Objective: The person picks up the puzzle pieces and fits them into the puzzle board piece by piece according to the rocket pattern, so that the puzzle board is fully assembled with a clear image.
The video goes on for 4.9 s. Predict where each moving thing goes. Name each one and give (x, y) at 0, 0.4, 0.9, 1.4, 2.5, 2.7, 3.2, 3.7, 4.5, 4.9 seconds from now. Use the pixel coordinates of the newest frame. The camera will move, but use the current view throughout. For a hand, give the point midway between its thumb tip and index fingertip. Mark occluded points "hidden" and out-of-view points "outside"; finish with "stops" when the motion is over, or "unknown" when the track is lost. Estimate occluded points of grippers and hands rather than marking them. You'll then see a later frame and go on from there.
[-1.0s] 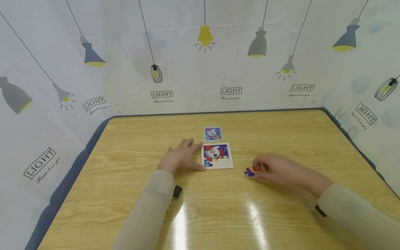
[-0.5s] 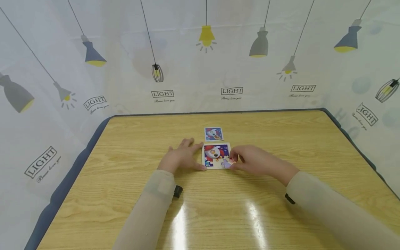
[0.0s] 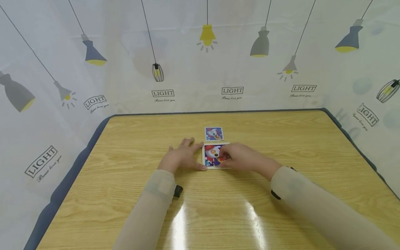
purple and yellow puzzle piece: (293, 169) (293, 169) (293, 169) (293, 169) (293, 169) (293, 169) (293, 169) (292, 171) (291, 171) (270, 162)
right hand: (219, 161) (218, 161) (218, 161) (216, 160) (226, 152) (242, 149) (276, 158) (284, 168) (284, 168) (265, 160)

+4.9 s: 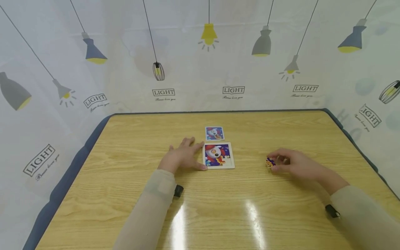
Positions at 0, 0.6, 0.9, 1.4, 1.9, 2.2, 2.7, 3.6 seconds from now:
purple and yellow puzzle piece: (271, 162) (227, 160) stops
right hand: (266, 161) (225, 158) stops

